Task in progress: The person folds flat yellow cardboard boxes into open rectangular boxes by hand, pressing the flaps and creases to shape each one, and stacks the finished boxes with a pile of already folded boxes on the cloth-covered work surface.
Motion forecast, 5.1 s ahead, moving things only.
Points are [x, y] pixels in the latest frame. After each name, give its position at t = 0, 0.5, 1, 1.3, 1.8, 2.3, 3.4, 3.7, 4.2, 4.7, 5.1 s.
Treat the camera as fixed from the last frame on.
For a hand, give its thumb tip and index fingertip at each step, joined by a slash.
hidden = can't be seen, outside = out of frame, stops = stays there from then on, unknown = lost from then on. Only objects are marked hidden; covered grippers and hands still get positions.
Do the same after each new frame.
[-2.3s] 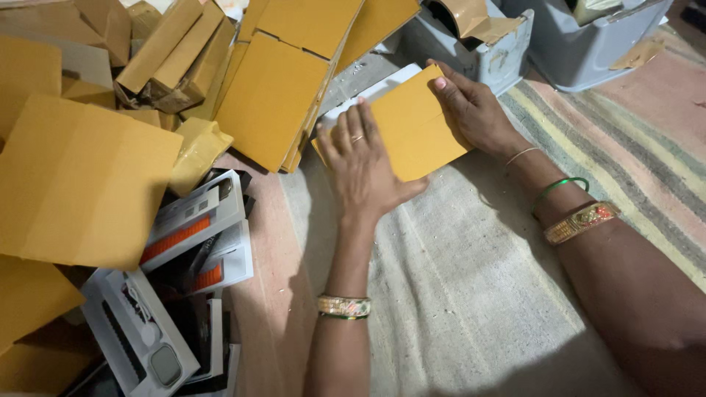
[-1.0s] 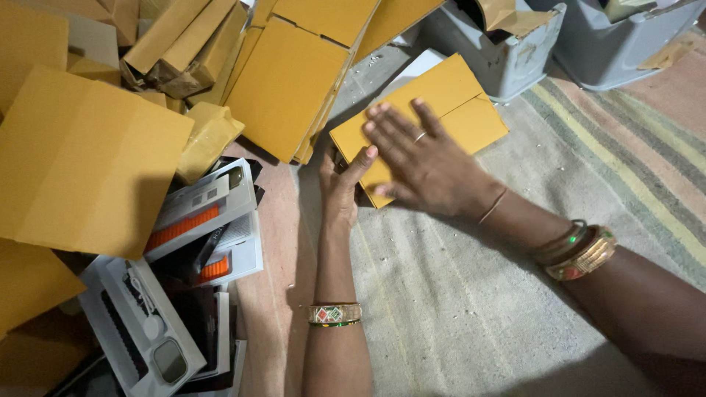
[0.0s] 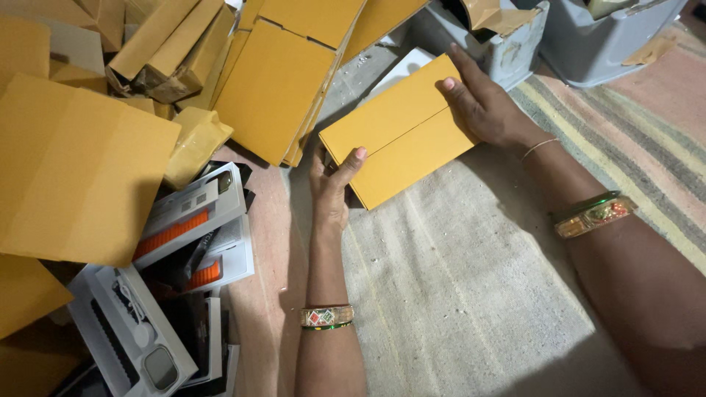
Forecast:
left hand: [362, 151]/[342, 131] [346, 140]/[315, 116] [356, 135]/[299, 122] [467, 158]/[405, 79] [466, 156]/[418, 60] [418, 179]/[351, 99] [362, 148]/[353, 136] [362, 147]/[349, 135] stops
right hand: [445, 85]/[453, 44] [446, 82]/[446, 42] [445, 76]/[439, 48] [446, 70]/[437, 49] [447, 73]/[438, 52] [446, 76]/[436, 53] [371, 192]/[378, 122] [379, 203]/[402, 121] [414, 150]/[457, 83] [375, 191]/[374, 121] [421, 122]/[440, 61]

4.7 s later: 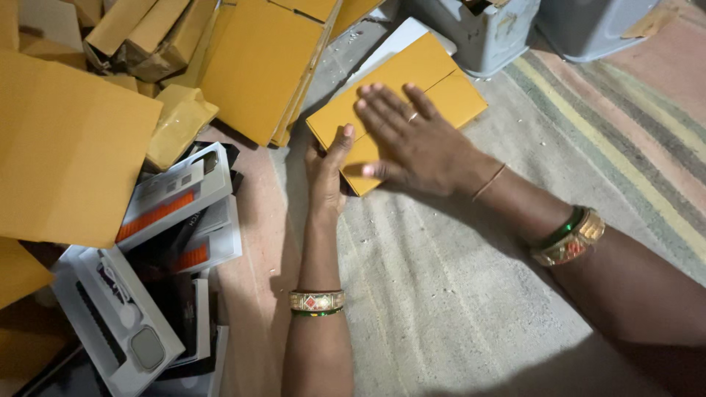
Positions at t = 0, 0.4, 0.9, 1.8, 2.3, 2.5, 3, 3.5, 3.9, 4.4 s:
shallow yellow cardboard box: [397, 112] [395, 114] [396, 112] [392, 105] [481, 119] [459, 109] [439, 112] [434, 112] [432, 117] [439, 112]
left hand: [349, 129]/[338, 117] [349, 128]/[337, 116] [348, 129]/[335, 117] [349, 126]/[324, 101] [460, 167]/[508, 162] [432, 162]/[467, 147] [427, 220]/[421, 117] [512, 135]/[446, 50] [502, 127]/[437, 43] [452, 170]/[361, 104]
right hand: [364, 170]/[363, 98] [411, 99]/[433, 35] [358, 183]/[364, 99] [459, 48]/[462, 45] [540, 10]/[494, 35] [508, 43]/[484, 48] [484, 53]/[470, 40] [477, 58]/[461, 38] [475, 61]/[460, 40] [477, 64]/[461, 42]

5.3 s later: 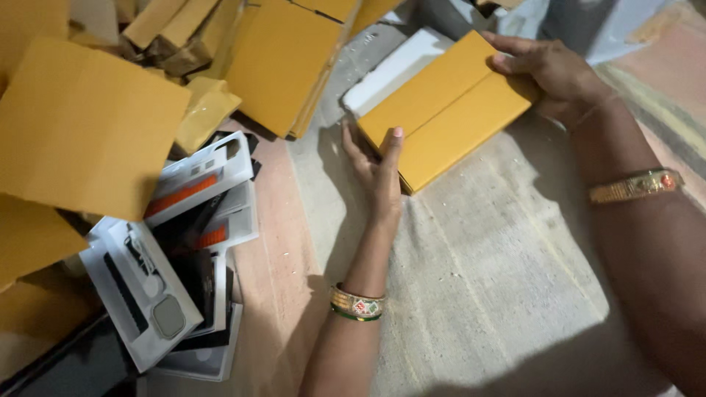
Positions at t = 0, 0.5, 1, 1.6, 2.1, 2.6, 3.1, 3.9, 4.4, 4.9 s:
shallow yellow cardboard box: [447, 110] [422, 105] [418, 103] [417, 110] [407, 117] [410, 117] [409, 115] [420, 118] [418, 122] [423, 115]
left hand: [394, 130]/[350, 120] [369, 125]/[355, 115] [368, 126]/[354, 120] [367, 126]/[355, 117] [348, 127]/[317, 108] [351, 132]/[325, 106] [357, 128]/[331, 110] [364, 140]/[351, 119] stops
right hand: [495, 57]/[478, 39] [471, 63]/[472, 37] [368, 180]/[365, 111] [450, 83]/[470, 30] [464, 58]/[453, 31] [459, 54]/[448, 33] [460, 59]/[452, 39] [380, 132]/[426, 34] [422, 123]/[444, 28] [485, 88]/[498, 17]

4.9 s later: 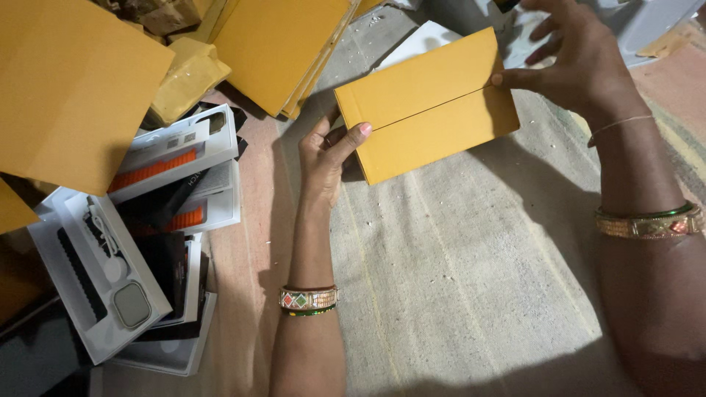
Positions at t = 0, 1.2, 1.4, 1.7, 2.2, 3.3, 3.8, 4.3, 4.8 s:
shallow yellow cardboard box: [427, 106] [428, 106] [429, 106] [430, 107] [423, 103] [443, 100] [430, 108] [431, 110] [438, 108]
left hand: [366, 128]/[353, 100] [369, 127]/[354, 98] [369, 127]/[353, 97] [369, 129]/[355, 101] [382, 140]/[345, 88] [375, 141]/[385, 121] [459, 156]/[423, 88] [509, 141]/[479, 28] [429, 167]/[376, 72]
right hand: [494, 84]/[517, 9] [463, 94]/[485, 15] [483, 86]/[501, 26] [490, 80]/[489, 37] [489, 81]/[490, 19] [506, 64]/[482, 43] [490, 82]/[472, 33] stops

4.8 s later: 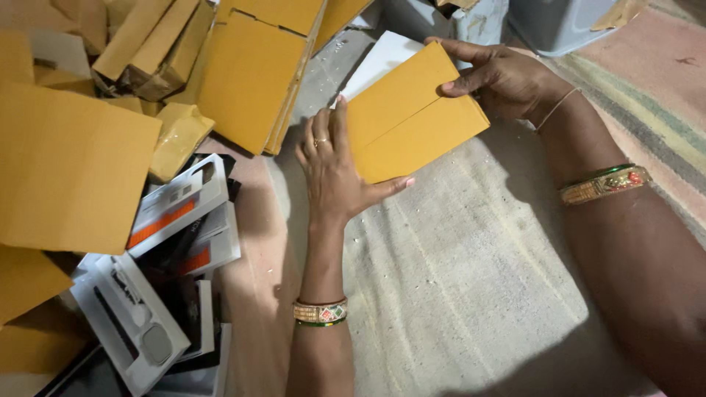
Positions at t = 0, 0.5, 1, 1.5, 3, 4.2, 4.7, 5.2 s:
shallow yellow cardboard box: [403, 119] [402, 134] hidden hidden hidden hidden hidden hidden
deep yellow cardboard box: [261, 53] [261, 53] [261, 53] [261, 53] [309, 57] [118, 70] [174, 62] [227, 75]
white foam slab: [377, 69] [377, 69] [377, 69] [377, 69] [377, 69] [349, 64] [344, 58] [348, 40]
left hand: [406, 175]/[335, 100] [357, 186]/[346, 160] outside unknown
right hand: [445, 89]/[424, 46] [456, 90]/[427, 43] [465, 48]/[438, 30] [441, 83]/[429, 59] [475, 16]/[438, 50] [345, 117]/[339, 98] [362, 74]/[364, 66] [348, 64]/[343, 44]

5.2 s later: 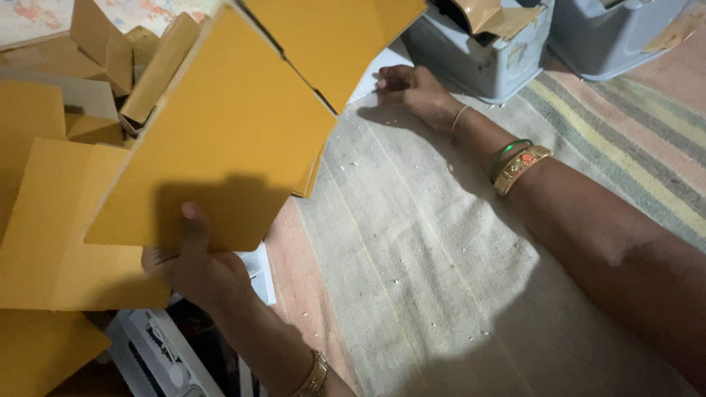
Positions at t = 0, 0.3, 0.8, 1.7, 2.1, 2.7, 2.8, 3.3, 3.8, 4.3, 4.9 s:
deep yellow cardboard box: [259, 116] [328, 124] [414, 112] [444, 149] [452, 163] [451, 157] [450, 157] [460, 173] [462, 166] stops
left hand: [194, 202]/[180, 188] [239, 196]/[218, 181] [295, 181]/[300, 160] [419, 244]/[319, 135] [418, 248]/[397, 175] [389, 227]/[396, 202] [385, 216]/[393, 203] [383, 191]/[342, 163] [369, 184]/[371, 152] [369, 186]/[368, 147] [365, 185]/[366, 148]
right hand: [376, 94]/[369, 74] [433, 38]/[404, 51] [567, 7]/[513, 12] [527, 36]/[483, 48] [479, 123]/[467, 58] [486, 129]/[472, 31] [489, 124]/[472, 45] [527, 85]/[495, 99] [520, 138]/[490, 114] [523, 144]/[492, 123] [522, 142]/[499, 125]

